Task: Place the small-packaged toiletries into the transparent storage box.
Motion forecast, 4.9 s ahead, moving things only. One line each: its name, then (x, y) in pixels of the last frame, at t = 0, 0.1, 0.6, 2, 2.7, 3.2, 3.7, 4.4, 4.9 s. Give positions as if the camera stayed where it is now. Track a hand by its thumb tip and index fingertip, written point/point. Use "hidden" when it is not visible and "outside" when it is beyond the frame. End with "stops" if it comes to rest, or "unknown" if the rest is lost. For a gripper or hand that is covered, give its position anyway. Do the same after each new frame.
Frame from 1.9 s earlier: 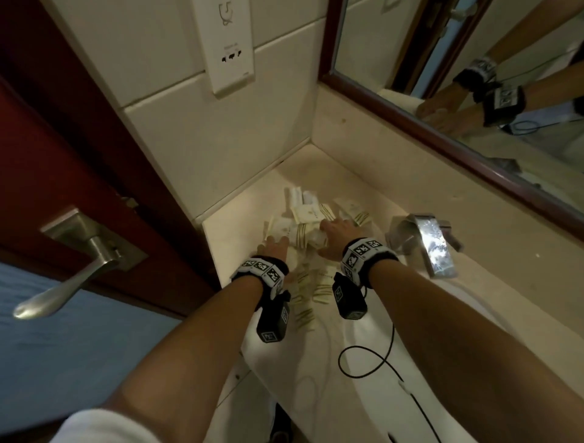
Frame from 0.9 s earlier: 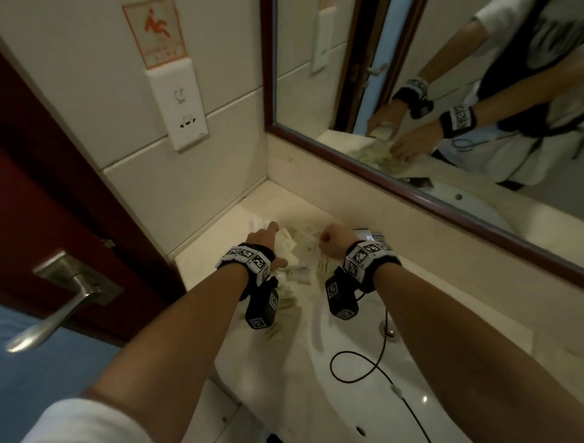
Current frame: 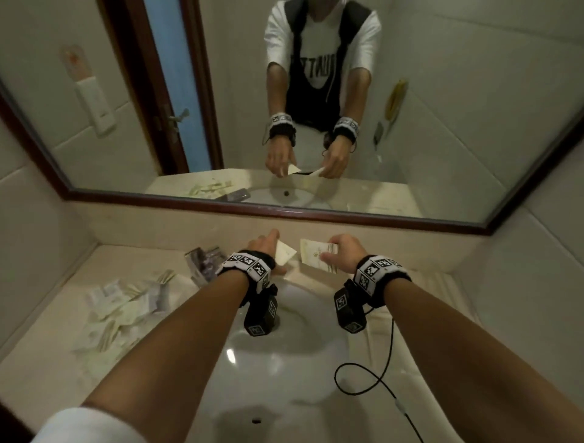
small cream toiletry packet: (285, 253) (302, 255) (362, 270) (360, 296) (398, 299) (400, 310) (394, 328) (384, 326) (382, 324)
small cream toiletry packet: (318, 255) (336, 260) (397, 281) (380, 325) (390, 328) (390, 328) hidden hidden hidden
left hand: (285, 273)/(278, 239) (303, 275)/(297, 241) (361, 290)/(355, 254) (357, 315)/(354, 283) (402, 308)/(395, 294) (390, 304)/(385, 301) (365, 306)/(371, 311) (350, 304)/(352, 305) (351, 306)/(352, 307)
right hand: (320, 255)/(325, 251) (339, 259)/(344, 256) (401, 279)/(406, 282) (400, 329)/(405, 330) (398, 299)/(399, 310) (402, 319)/(405, 315) (407, 331)/(406, 334) (388, 328)/(415, 327) (391, 331)/(417, 325)

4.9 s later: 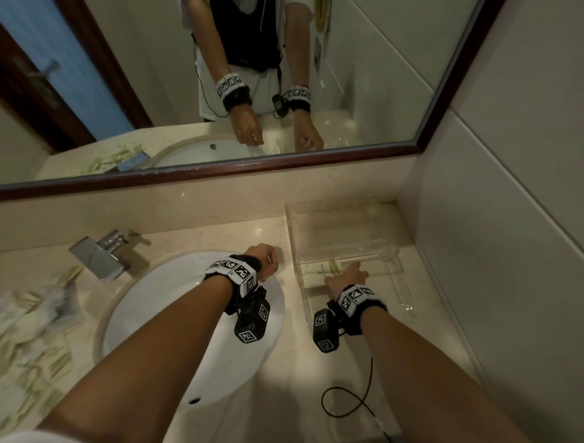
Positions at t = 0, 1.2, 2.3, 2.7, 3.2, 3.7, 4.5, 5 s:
small cream toiletry packet: hidden hidden (45, 378) (45, 378) (45, 378) (39, 382) (19, 332) (145, 269)
small cream toiletry packet: hidden hidden (0, 359) (0, 359) (0, 359) outside (4, 302) (152, 242)
left hand: (274, 265)/(275, 266) (127, 289)/(126, 288) outside outside outside outside outside (91, 271)/(95, 276)
right hand: (327, 279)/(356, 267) (184, 256)/(189, 251) (26, 380)/(37, 364) (17, 379)/(24, 361) (0, 368)/outside (10, 356)/(6, 343) (1, 307)/(19, 302) (155, 257)/(165, 252)

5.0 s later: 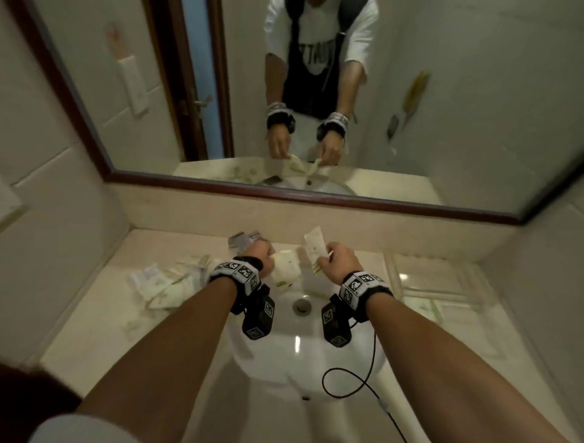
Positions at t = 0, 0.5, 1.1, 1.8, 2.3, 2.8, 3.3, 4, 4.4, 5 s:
small cream toiletry packet: (286, 269) (377, 292) (418, 291) (401, 293) (400, 289) (424, 281) (431, 287) (432, 309) (425, 310) (422, 306)
small cream toiletry packet: (316, 247) (419, 292) (449, 309) (419, 307) (419, 305) hidden hidden hidden hidden hidden
left hand: (270, 258)/(273, 263) (365, 273)/(368, 276) (411, 273)/(411, 277) (391, 279)/(391, 282) (389, 278)/(388, 280) (419, 277)/(426, 276) (418, 275)/(415, 278) (409, 280)/(406, 284) (401, 278)/(401, 282) (395, 276)/(393, 279)
right hand: (318, 259)/(322, 257) (425, 302)/(431, 307) (457, 309)/(464, 308) (430, 312)/(439, 308) (436, 307)/(447, 303) (407, 298)/(415, 281) (432, 296)/(435, 297) (438, 315)/(444, 309) (433, 312)/(441, 309) (423, 311)/(437, 309)

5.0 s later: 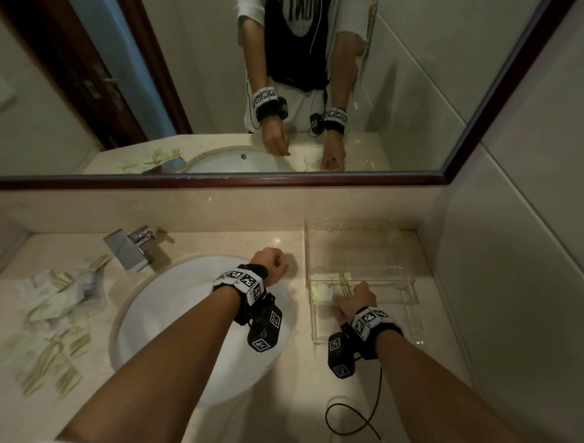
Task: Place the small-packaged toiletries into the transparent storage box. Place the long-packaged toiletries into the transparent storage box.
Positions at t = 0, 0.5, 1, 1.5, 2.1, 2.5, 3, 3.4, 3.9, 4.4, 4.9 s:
small cream packet with gold stripes: (53, 282) (53, 282) (53, 282) (53, 282) (53, 282) (53, 282) (53, 282) (53, 282) (53, 282) (53, 282) (47, 297)
left hand: (285, 263)/(285, 266) (281, 265)/(283, 267) (269, 261)/(270, 265) (203, 277)/(206, 276) (58, 319)/(61, 317) outside outside outside outside (2, 328)/(5, 326) (33, 310)/(27, 310)
right hand: (332, 295)/(355, 291) (335, 283)/(345, 284) (317, 259)/(327, 252) (251, 270)/(255, 252) (118, 299)/(121, 279) (57, 319)/(59, 300) (44, 321)/(50, 302) (46, 321)/(53, 303) (42, 307)/(50, 293) (44, 304)/(45, 286) (41, 302)/(32, 282)

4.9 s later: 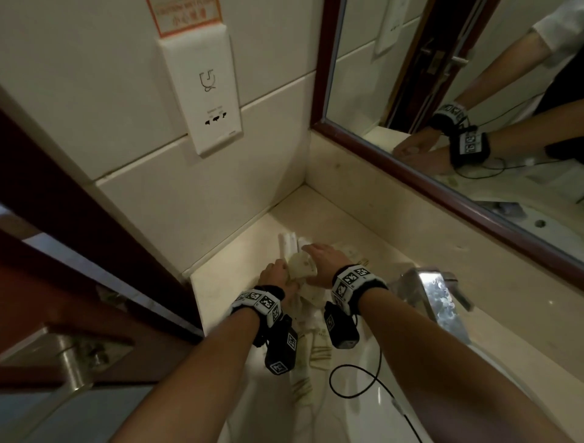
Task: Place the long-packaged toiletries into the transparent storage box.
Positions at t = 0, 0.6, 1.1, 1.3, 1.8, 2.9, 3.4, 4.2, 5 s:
small cream packet with gold stripes: (301, 266) (288, 261) (322, 258) (372, 273) (572, 409) outside outside outside outside
small cream toiletry packet: hidden (304, 246) (371, 266) (440, 280) outside outside outside outside outside
left hand: (297, 281)/(286, 270) (291, 267)/(285, 272) (322, 261)/(308, 251) (373, 279)/(357, 255) outside/(563, 374) outside outside outside outside
right hand: (305, 278)/(303, 246) (320, 249)/(314, 251) (383, 253)/(378, 247) (454, 293)/(452, 281) outside outside outside outside outside

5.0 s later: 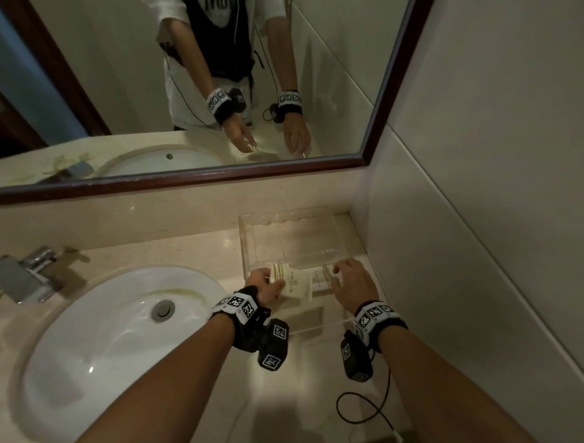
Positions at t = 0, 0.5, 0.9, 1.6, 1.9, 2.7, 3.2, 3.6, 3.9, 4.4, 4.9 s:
small cream packet with gold stripes: (294, 281) (319, 284) (312, 278) (312, 277) (312, 277) (312, 277) (312, 277) hidden hidden hidden hidden
left hand: (283, 281)/(280, 280) (320, 300)/(312, 297) (309, 291)/(299, 291) (303, 276)/(300, 278) (307, 276)/(299, 281) (279, 267)/(282, 266) (231, 250)/(234, 253) (180, 251)/(182, 253) (103, 262)/(105, 266) outside outside
right hand: (334, 277)/(335, 272) (352, 264)/(352, 260) (348, 266)/(348, 261) (341, 261)/(341, 256) (340, 262)/(341, 258) (322, 246)/(323, 243) (279, 235)/(279, 231) (231, 235)/(230, 227) (164, 242)/(163, 233) (44, 273)/(45, 262) outside

